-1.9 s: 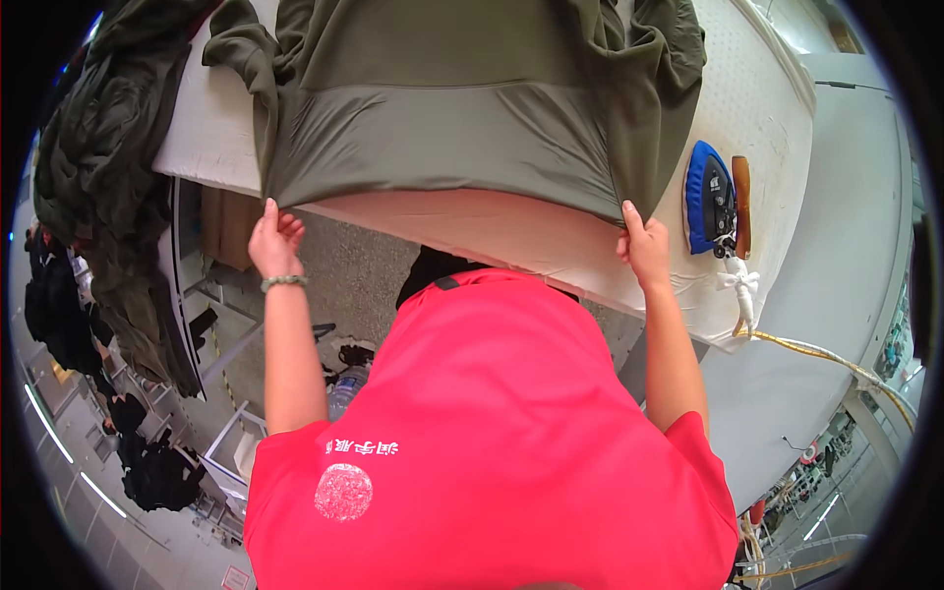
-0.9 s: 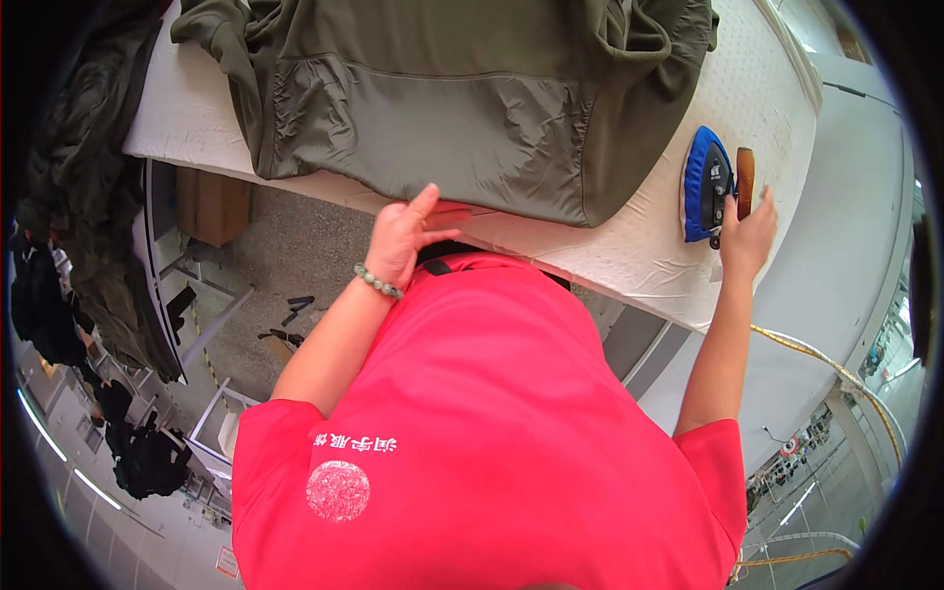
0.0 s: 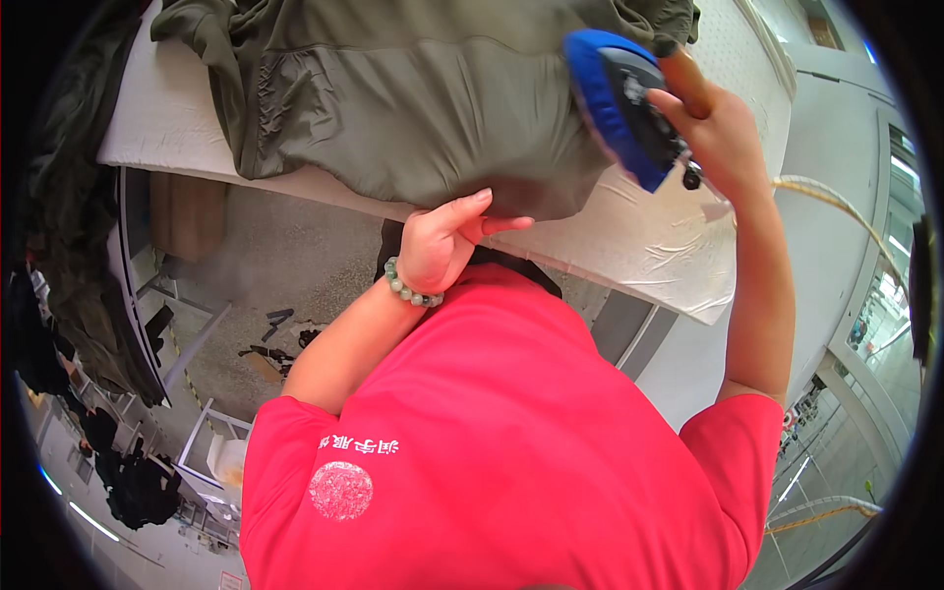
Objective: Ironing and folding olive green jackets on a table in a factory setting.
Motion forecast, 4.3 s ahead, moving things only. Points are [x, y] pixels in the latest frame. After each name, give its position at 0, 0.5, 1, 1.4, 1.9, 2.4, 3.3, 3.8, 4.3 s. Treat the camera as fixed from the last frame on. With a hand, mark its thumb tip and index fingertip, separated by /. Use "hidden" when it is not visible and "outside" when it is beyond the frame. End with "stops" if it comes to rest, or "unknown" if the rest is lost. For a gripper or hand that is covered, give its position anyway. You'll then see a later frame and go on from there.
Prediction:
olive green fleece jacket: [428, 74] [441, 45] [370, 34] outside [374, 27] [402, 33] [288, 46] [344, 10] [410, 28]
blue steam iron with wooden handle: [631, 106] [691, 198] [510, 21] [337, 64] [696, 132] [693, 159] stops
left hand: [473, 195]/[501, 191] [339, 170]/[357, 174] [194, 158]/[195, 143] [201, 169]/[206, 150] [222, 172]/[226, 160] [189, 121]/[196, 112] [148, 228]/[158, 198] [148, 96]/[167, 80] [250, 190]/[257, 208]
right hand: [649, 99]/[664, 101] [700, 192]/[706, 203] [547, 21]/outside [370, 54]/[352, 27] [702, 128]/[710, 142] [582, 165]/[583, 188] [745, 127]/[723, 105] [756, 74]/[741, 79] [641, 177]/[642, 203]

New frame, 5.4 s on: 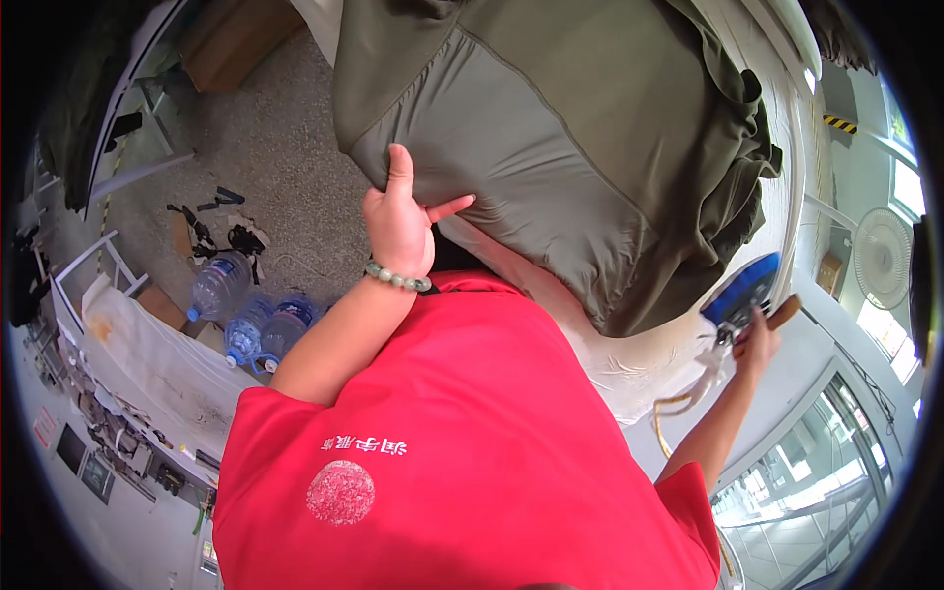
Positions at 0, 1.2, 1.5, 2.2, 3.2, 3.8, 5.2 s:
olive green fleece jacket: [568, 125] [546, 116] [572, 107] [596, 66] [584, 109] [602, 117] hidden
blue steam iron with wooden handle: [746, 296] [640, 110] [642, 189] [529, 132] [687, 328] [685, 343] [685, 343]
left hand: [401, 141]/[431, 146] [381, 147]/[410, 151] [405, 70]/[376, 66] [372, 33]/[403, 39] [316, 58]/[345, 57] [351, 106]/[374, 96] [32, 355]/[34, 347]
right hand: [756, 307]/[754, 317] [661, 122]/[673, 92] [666, 197]/[682, 172] [564, 158]/[575, 117] [698, 331]/[693, 340] [608, 295]/[591, 307] unknown

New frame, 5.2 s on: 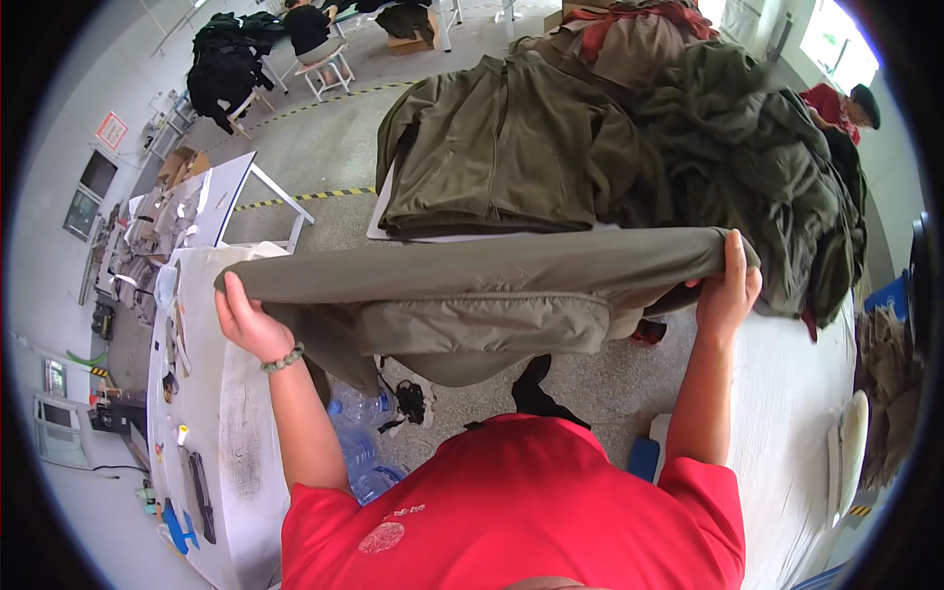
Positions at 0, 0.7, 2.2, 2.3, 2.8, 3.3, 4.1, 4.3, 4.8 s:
olive green fleece jacket: [487, 295] [485, 63] [523, 144] [521, 138] [506, 147] [487, 154] [483, 124] [494, 136] [507, 148]
left hand: [226, 276]/[238, 273] [331, 14]/[337, 29] [522, 59]/[513, 59] [522, 57]/[511, 55] [445, 104]/[434, 84] [383, 214]/[383, 230] [410, 201]/[420, 173] [396, 206]/[404, 180] [383, 235]/[384, 214]
right hand: [727, 234]/[712, 246] [647, 11]/[642, 19] [559, 235]/[558, 221] [553, 238]/[551, 224] [558, 215]/[555, 202] [468, 111]/[476, 118] [538, 77]/[543, 75] [515, 177]/[522, 181] [496, 203]/[509, 206]

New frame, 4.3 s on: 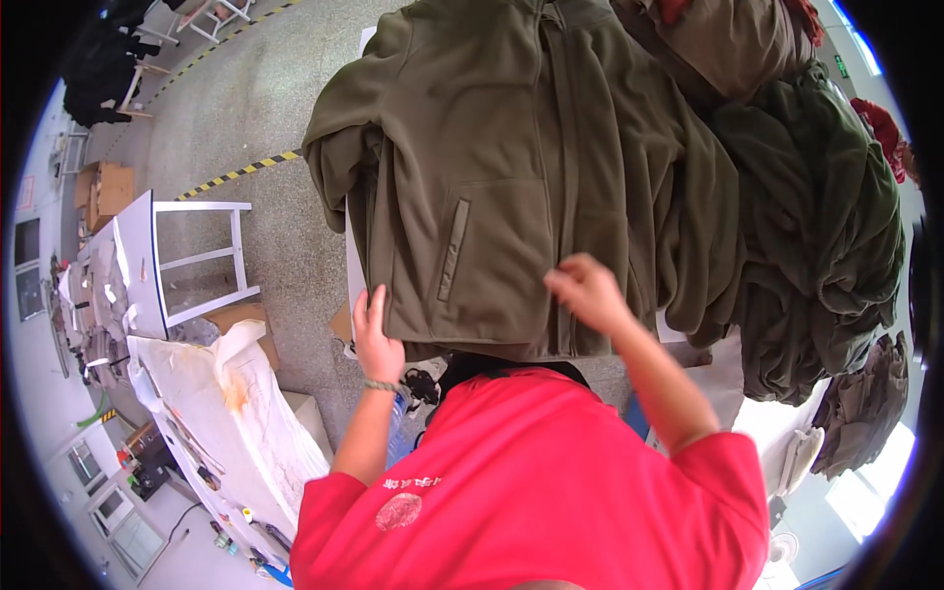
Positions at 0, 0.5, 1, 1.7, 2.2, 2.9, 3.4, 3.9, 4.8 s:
olive green fleece jacket: [516, 177] [558, 216] [596, 206] [650, 181] [639, 206] [624, 203] [613, 184] [643, 199] [645, 306]
left hand: [386, 326]/[386, 287] [379, 352]/[368, 316] [489, 299]/[488, 262] [571, 22]/outside [656, 152]/[668, 165] [537, 31]/[515, 16] [529, 27]/[509, 8] [559, 2]/outside [651, 408]/[656, 402]
right hand: [555, 264]/[563, 262] [534, 323]/[547, 313] [564, 354]/[561, 324] [642, 306]/[659, 295] [631, 345]/[642, 349] [557, 337]/[570, 323] [558, 335]/[559, 326] [541, 342]/[544, 325] [481, 496]/[477, 497]

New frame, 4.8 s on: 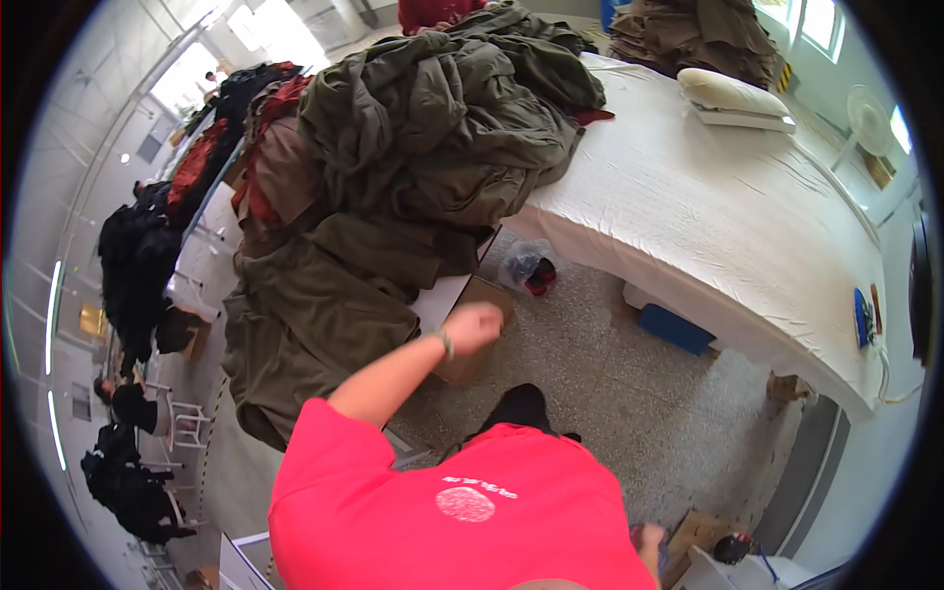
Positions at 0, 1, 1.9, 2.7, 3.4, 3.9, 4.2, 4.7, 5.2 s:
blue steam iron with wooden handle: [866, 317] [866, 317] [871, 327] [849, 326] [856, 345] [864, 317] [854, 298] [845, 298] [845, 299]
olive green fleece jacket: hidden outside [761, 166] stops
left hand: [493, 327]/[496, 320] outside [863, 320]/[878, 307] [856, 320]/[852, 308] [865, 336]/[855, 342] [871, 318]/[863, 322] [863, 301]/[858, 304] [856, 305]/[853, 302] [856, 307]/[854, 304]
right hand: [639, 531]/[638, 535] [670, 447]/[666, 449] [732, 523]/[728, 523] [793, 508]/[790, 509] [911, 332]/[908, 332] unknown

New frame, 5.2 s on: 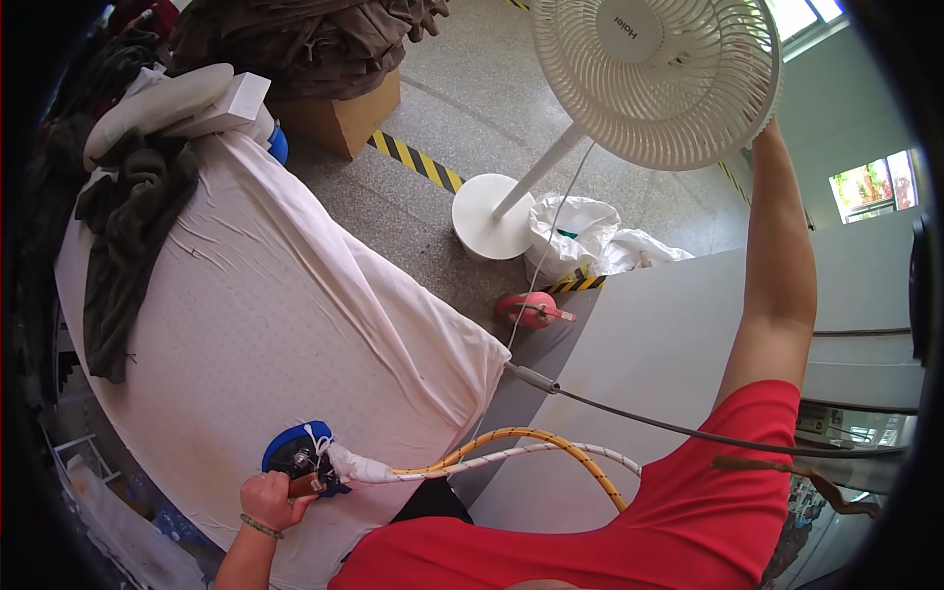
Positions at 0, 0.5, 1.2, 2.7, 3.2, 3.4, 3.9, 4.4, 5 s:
blue steam iron with wooden handle: [302, 463] [303, 463] [305, 464] hidden [306, 462] [306, 465] [316, 454] [274, 496] [275, 497]
white pedestal fan: [658, 66] [658, 74] [650, 58] [624, 33] stops
right hand: [764, 71]/[747, 64] [767, 74]/[755, 63] [718, 119]/[728, 115] [626, 158]/[630, 149] [617, 152]/[621, 145] [609, 167]/[613, 159] [694, 210]/[686, 210] [768, 297]/[763, 290] [242, 528]/[225, 506]

